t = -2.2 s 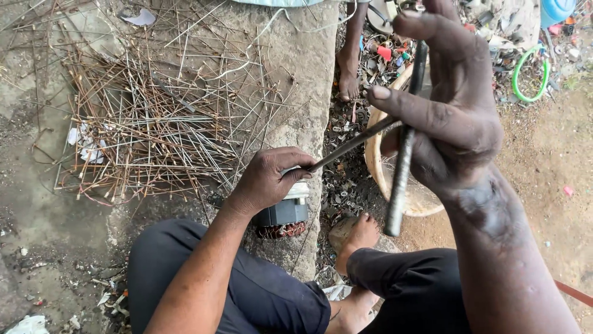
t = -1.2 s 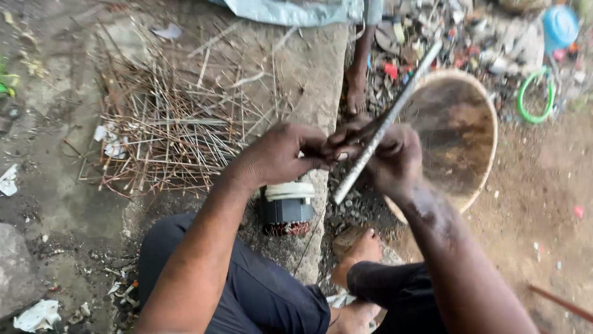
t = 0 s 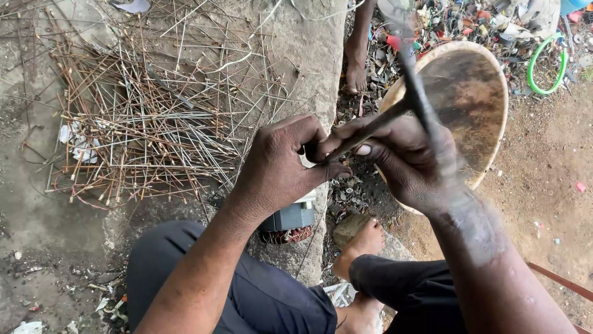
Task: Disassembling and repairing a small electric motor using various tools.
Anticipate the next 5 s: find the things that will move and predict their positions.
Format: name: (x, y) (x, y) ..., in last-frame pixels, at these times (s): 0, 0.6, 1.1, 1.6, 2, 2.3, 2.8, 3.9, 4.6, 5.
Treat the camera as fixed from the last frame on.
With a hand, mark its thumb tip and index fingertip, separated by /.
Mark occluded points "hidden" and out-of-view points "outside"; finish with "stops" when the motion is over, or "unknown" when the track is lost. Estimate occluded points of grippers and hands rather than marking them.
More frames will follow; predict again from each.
dark steel T-handle wrench: (398, 109) (392, 117) (383, 119) (398, 94) (408, 117) (401, 113) (416, 117) (402, 137) (398, 154) (401, 157)
left hand: (345, 166)/(319, 149) (338, 163)/(339, 146) (329, 162)/(332, 150) (355, 174)/(339, 151) (333, 168)/(329, 162) (351, 165)/(333, 131) (340, 172)/(321, 155) (345, 185)/(350, 164) (347, 198)/(349, 169) (352, 193)/(349, 173)
right hand: (361, 153)/(355, 137) (350, 156)/(370, 134) (360, 146)/(344, 120) (352, 155)/(350, 115) (352, 160)/(341, 125) (353, 164)/(354, 127) (340, 162)/(334, 134) (366, 166)/(366, 133) (373, 170)/(369, 142) (370, 179)/(356, 164)

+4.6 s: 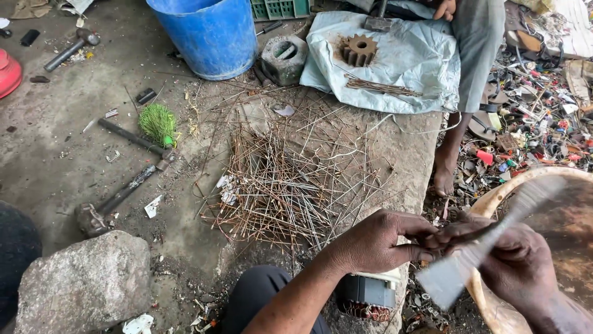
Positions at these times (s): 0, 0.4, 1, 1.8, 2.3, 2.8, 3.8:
dark steel T-handle wrench: (484, 237) (486, 238) (496, 239) (508, 226) (508, 231) (510, 221) (501, 224)
left hand: (432, 262)/(435, 240) (437, 261)/(435, 245) (436, 254)/(441, 243) (439, 251)/(443, 241) (436, 247)/(444, 238) (434, 241)/(446, 231) (429, 248)/(438, 236)
right hand: (459, 251)/(455, 225) (455, 254)/(441, 237) (469, 249)/(462, 233) (458, 248)/(454, 231) (448, 243)/(458, 228) (449, 236)/(458, 219) (525, 221)/(495, 209)

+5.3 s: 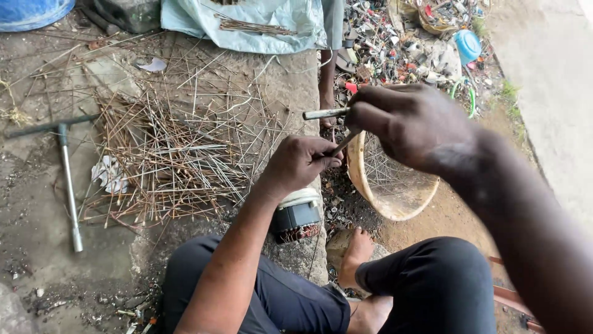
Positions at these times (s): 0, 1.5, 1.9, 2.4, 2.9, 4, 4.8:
dark steel T-handle wrench: (352, 130) (375, 143) (383, 126) (385, 121) (378, 117) (420, 100) (374, 112)
left hand: (341, 160)/(337, 157) (343, 166)/(341, 157) (345, 162)/(346, 145) (347, 160)/(348, 150) (345, 159)/(345, 149) (380, 196)/(368, 188) (343, 150)/(349, 137)
right hand: (367, 119)/(347, 121) (365, 176)/(383, 154) (387, 183)/(401, 158) (415, 175)/(404, 155) (424, 167)/(402, 151) (445, 146)/(417, 140) (422, 140)/(395, 138)

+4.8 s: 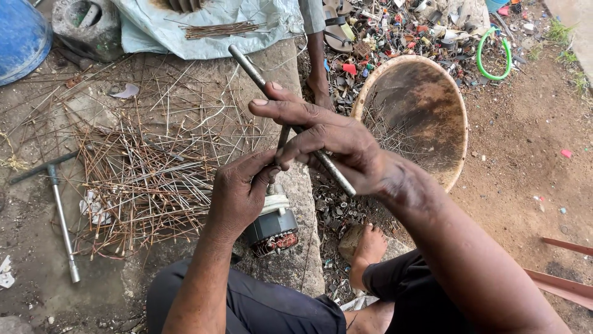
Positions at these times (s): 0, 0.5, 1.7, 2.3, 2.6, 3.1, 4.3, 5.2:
dark steel T-handle wrench: (286, 128) (279, 125) (289, 131) (292, 130) (289, 133) (287, 145) (277, 144) (270, 132)
left hand: (279, 167)/(284, 153) (275, 164)/(281, 151) (283, 168)/(282, 155) (282, 170)/(284, 158) (282, 171)/(279, 160) (286, 175)/(276, 165) (274, 168)/(277, 158) (275, 169)/(274, 159)
right hand: (309, 161)/(291, 160) (315, 156)/(298, 138) (282, 163)/(284, 148) (279, 166)/(285, 154) (280, 164)/(284, 153) (278, 164)/(274, 153) (307, 240)/(275, 179) (335, 141)/(309, 141)

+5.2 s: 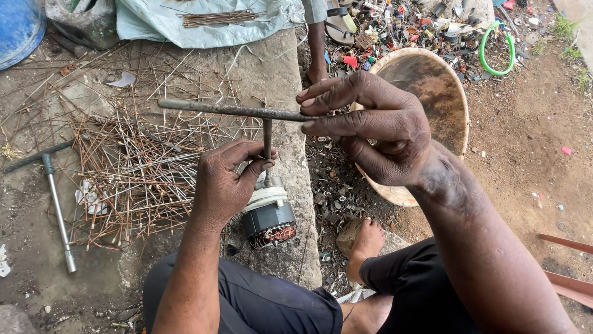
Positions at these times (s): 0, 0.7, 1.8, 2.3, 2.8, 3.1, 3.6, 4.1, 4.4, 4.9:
dark steel T-handle wrench: (268, 122) (258, 129) (260, 136) (265, 137) (275, 136) (280, 136) (289, 130) (295, 125) (294, 122) (288, 111)
left hand: (272, 161)/(271, 150) (268, 155)/(272, 141) (267, 157)/(267, 144) (266, 158)/(266, 152) (277, 160)/(269, 145) (274, 160)/(273, 143) (257, 174)/(259, 164) (258, 178)/(254, 152) (258, 178)/(255, 152) (270, 169)/(278, 151)
right hand: (335, 132)/(309, 132) (321, 125)/(290, 127) (261, 197)/(227, 151) (261, 198)/(241, 160) (270, 187)/(262, 158) (277, 179)/(268, 159) (282, 178)/(297, 152) (289, 174)/(306, 147) (286, 176)/(304, 146) (319, 185)/(300, 142)

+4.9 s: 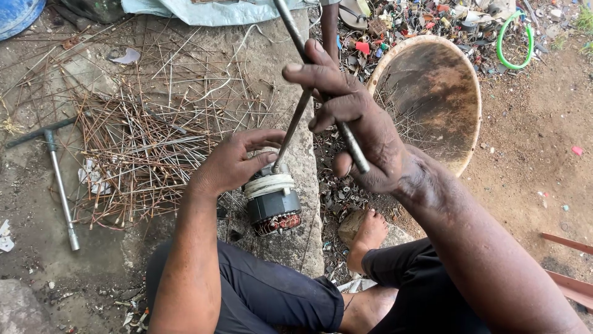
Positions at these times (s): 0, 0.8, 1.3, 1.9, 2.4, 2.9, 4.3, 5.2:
dark steel T-handle wrench: (308, 95) (313, 97) (346, 90) (365, 121) (357, 138) (327, 146) (385, 71) (299, 65)
left hand: (278, 157)/(287, 138) (290, 150)/(294, 138) (199, 112)/(201, 104) (186, 114)/(187, 107) (188, 114)/(189, 107) (234, 132)/(235, 129) (262, 168)/(268, 164) (282, 177)/(288, 165)
right hand: (336, 175)/(318, 129) (288, 151)/(274, 127) (373, 132)/(357, 119) (388, 177)/(363, 160) (378, 153)/(352, 147) (370, 173)/(342, 156) (387, 129)/(377, 118) (274, 125)/(277, 113)

